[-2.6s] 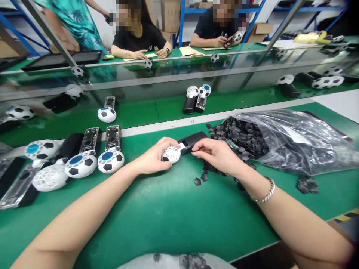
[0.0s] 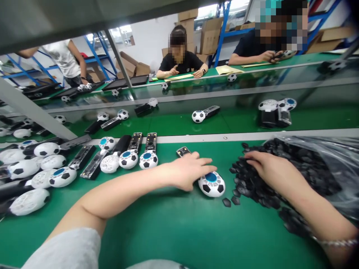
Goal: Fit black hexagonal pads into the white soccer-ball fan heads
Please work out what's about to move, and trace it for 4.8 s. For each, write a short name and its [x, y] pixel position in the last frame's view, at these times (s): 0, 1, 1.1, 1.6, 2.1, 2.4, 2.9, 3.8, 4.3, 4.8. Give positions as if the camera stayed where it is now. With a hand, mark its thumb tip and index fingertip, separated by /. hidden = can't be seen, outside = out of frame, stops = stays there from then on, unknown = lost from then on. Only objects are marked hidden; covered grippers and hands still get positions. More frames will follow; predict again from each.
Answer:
soccer-ball fan with black handle: [205, 177] [208, 160] [208, 160] [203, 159] [203, 167] [204, 165] [207, 164] [205, 162] [199, 159] [202, 161]
small black pad: hidden hidden hidden [224, 164] [226, 164] [213, 174] [209, 173] hidden hidden hidden
left hand: [193, 184]/[217, 170] [201, 170]/[204, 148] [202, 169]/[204, 147] [194, 161]/[201, 144] [195, 172]/[203, 152] [198, 174]/[204, 150] [206, 176]/[206, 155] [192, 161]/[211, 153] [187, 160]/[207, 152] [191, 163]/[208, 153]
right hand: [249, 160]/[244, 158] [237, 168]/[233, 168] [236, 165]/[236, 167] [232, 164]/[231, 166] [231, 165]/[229, 164] [216, 177]/[215, 177] [212, 174]/[217, 175] [221, 166]/[220, 163] [228, 163]/[220, 157] [221, 172]/[216, 169]

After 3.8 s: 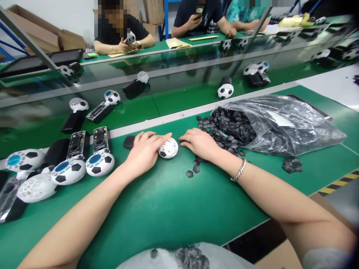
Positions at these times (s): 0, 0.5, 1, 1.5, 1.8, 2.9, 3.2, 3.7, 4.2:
left hand: [153, 148]/[170, 134] [148, 149]/[166, 135] [152, 150]/[167, 135] [171, 159]/[167, 136] [170, 158]/[167, 137] [177, 166]/[173, 143] [168, 163]/[171, 142] [170, 166]/[175, 147] [175, 162]/[178, 149]
right hand: [182, 143]/[181, 141] [186, 140]/[180, 135] [179, 151]/[174, 150] [172, 155]/[174, 155] [171, 155]/[175, 154] [188, 143]/[192, 139] [204, 134]/[202, 137] [180, 158]/[176, 160] [173, 160]/[175, 155]

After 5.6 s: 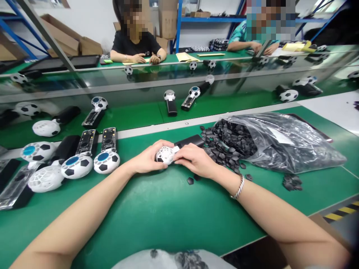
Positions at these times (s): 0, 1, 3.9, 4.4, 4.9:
soccer-ball fan with black handle: [171, 152] [166, 151] hidden hidden [219, 104]
left hand: [168, 166]/[173, 147] [174, 158]/[174, 147] unknown
right hand: [176, 161]/[174, 162] [174, 156]/[177, 152] unknown

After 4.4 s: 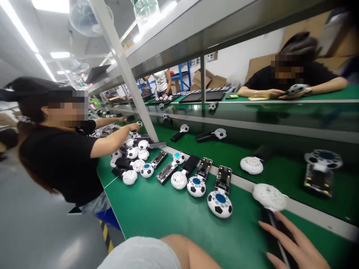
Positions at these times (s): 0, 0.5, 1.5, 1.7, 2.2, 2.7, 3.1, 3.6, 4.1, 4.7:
soccer-ball fan with black handle: hidden [259, 213] [252, 201] [255, 202] [240, 188] [235, 185] [266, 216] [293, 254] [290, 249] outside
soccer-ball fan with black handle: [255, 161] [255, 161] [255, 161] [293, 181] outside outside outside stops

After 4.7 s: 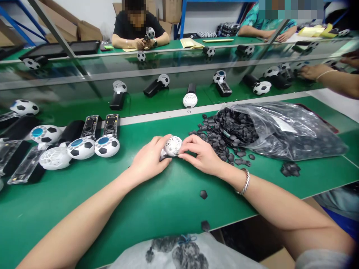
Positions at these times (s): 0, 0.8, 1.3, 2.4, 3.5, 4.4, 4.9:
soccer-ball fan with black handle: [169, 148] [169, 148] [169, 148] [162, 144] stops
small black pad: [177, 155] [184, 158] [177, 155] hidden hidden hidden hidden
left hand: [168, 158]/[171, 136] [168, 157]/[170, 136] [173, 158]/[172, 138] [156, 148]/[170, 134] [153, 149]/[170, 135] [167, 155]/[171, 136] [171, 154]/[172, 137]
right hand: [181, 155]/[180, 155] [190, 161]/[185, 166] [180, 154]/[179, 155] [192, 136]/[190, 133] [180, 135]/[180, 135] [174, 149]/[176, 149] [172, 151]/[177, 147]

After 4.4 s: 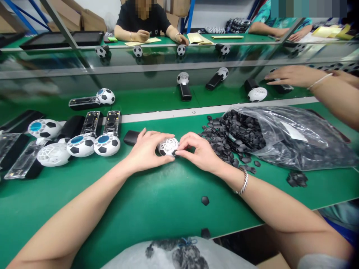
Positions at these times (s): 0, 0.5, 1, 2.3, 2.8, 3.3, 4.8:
soccer-ball fan with black handle: [162, 146] [164, 147] [166, 146] [171, 143] [173, 145] [171, 145] [133, 101]
left hand: [169, 158]/[174, 138] [173, 156]/[176, 139] [171, 160]/[175, 138] [174, 158]/[175, 144] [177, 162]/[175, 147] [163, 159]/[170, 139] [116, 158]/[119, 137]
right hand: [177, 152]/[179, 152] [175, 153]/[180, 150] [187, 147]/[186, 143] [172, 158]/[178, 155] [199, 135]/[199, 136] [183, 147]/[182, 147] [151, 114]/[155, 106]

